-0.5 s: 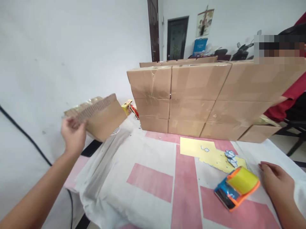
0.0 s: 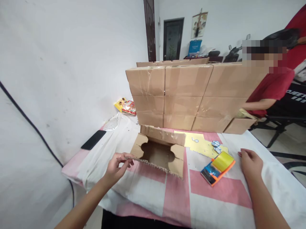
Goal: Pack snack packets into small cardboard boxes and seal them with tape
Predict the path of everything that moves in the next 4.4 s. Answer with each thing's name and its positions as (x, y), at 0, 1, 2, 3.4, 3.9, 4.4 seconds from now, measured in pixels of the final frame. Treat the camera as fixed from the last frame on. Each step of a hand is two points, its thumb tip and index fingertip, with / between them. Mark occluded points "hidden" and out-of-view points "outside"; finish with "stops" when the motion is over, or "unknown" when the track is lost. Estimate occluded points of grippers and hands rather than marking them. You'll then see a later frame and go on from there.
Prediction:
small cardboard box with torn corrugated flap: (158, 153) (159, 152) (165, 151) hidden hidden (160, 150)
yellow snack carton: (120, 104) (120, 104) (120, 104) hidden hidden (152, 122)
left hand: (129, 161)/(124, 163) (139, 166)/(148, 151) (143, 154)/(145, 143) unknown
right hand: (242, 153)/(241, 150) (209, 161)/(196, 152) (191, 167)/(198, 152) unknown

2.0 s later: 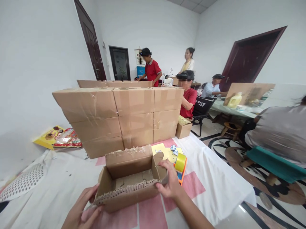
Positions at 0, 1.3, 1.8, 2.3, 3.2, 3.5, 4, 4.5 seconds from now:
small cardboard box with torn corrugated flap: (130, 179) hidden hidden (124, 180) (119, 180) (120, 180) (122, 178) (126, 178)
yellow snack carton: (49, 137) hidden hidden (101, 155) (126, 175) (127, 178) (133, 176) (133, 176)

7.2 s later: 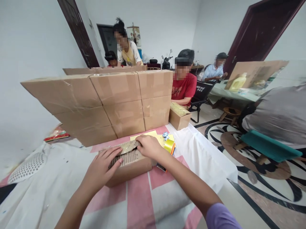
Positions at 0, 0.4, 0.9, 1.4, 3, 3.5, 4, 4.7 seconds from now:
orange and blue tape dispenser with yellow tape: (167, 151) (167, 151) (167, 151) (167, 156) (168, 174) (177, 165) (176, 161) (175, 156)
left hand: (121, 159)/(122, 150) (121, 160)/(123, 151) (120, 161)/(123, 152) (122, 161)/(123, 152) (160, 183)/(161, 180) (171, 194)/(173, 203) (177, 221)/outside (134, 192)/(137, 179)
right hand: (139, 145)/(136, 142) (143, 146)/(137, 145) (172, 146)/(175, 144) (167, 150)/(165, 148) (177, 164)/(166, 161) (190, 156)/(178, 157) unknown

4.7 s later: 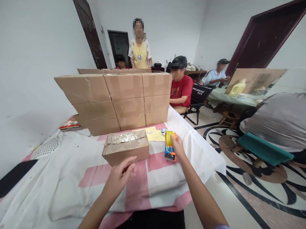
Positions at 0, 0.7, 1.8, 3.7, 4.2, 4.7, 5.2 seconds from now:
small cardboard box with torn corrugated flap: (126, 147) (127, 146) (133, 140) (168, 112) stops
small cardboard box with tape-covered flaps: hidden hidden hidden hidden (76, 110) (85, 126) (101, 151)
left hand: (134, 164)/(136, 158) (131, 159)/(125, 148) (130, 162)/(130, 152) unknown
right hand: (172, 134)/(169, 136) (134, 144)/(133, 148) (147, 151)/(153, 130) (175, 134)/(176, 132) unknown

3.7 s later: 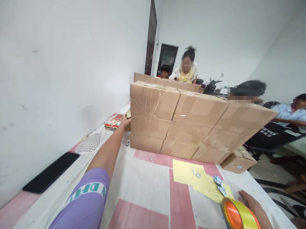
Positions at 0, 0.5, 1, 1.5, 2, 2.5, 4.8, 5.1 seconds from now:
small cardboard box with tape-covered flaps: hidden (125, 114) (133, 139) (148, 189) (157, 191) (164, 203) hidden (165, 203)
red and clear rice cracker packet: (114, 122) (114, 122) (114, 122) (114, 122) (114, 122) (114, 122) (94, 110) (94, 142)

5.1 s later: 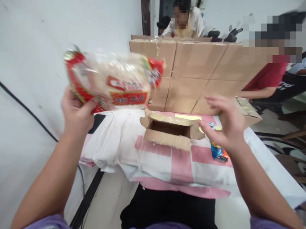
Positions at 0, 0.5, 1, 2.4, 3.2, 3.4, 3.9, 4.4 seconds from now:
red and clear rice cracker packet: (115, 81) (183, 122) (177, 119) (175, 123) hidden hidden hidden hidden
left hand: (101, 101)/(84, 92) (156, 130)/(154, 122) (171, 138)/(163, 135) (158, 130)/(154, 114) (160, 124)/(160, 122) (166, 126)/(166, 120) (172, 136)/(174, 124) (173, 136)/(175, 125)
right hand: (199, 121)/(205, 104) (209, 123)/(208, 124) (200, 118)/(199, 120) (204, 115)/(197, 111) (193, 117)/(186, 115) (197, 119)/(186, 121) (188, 125)/(186, 118) (188, 127)/(188, 116)

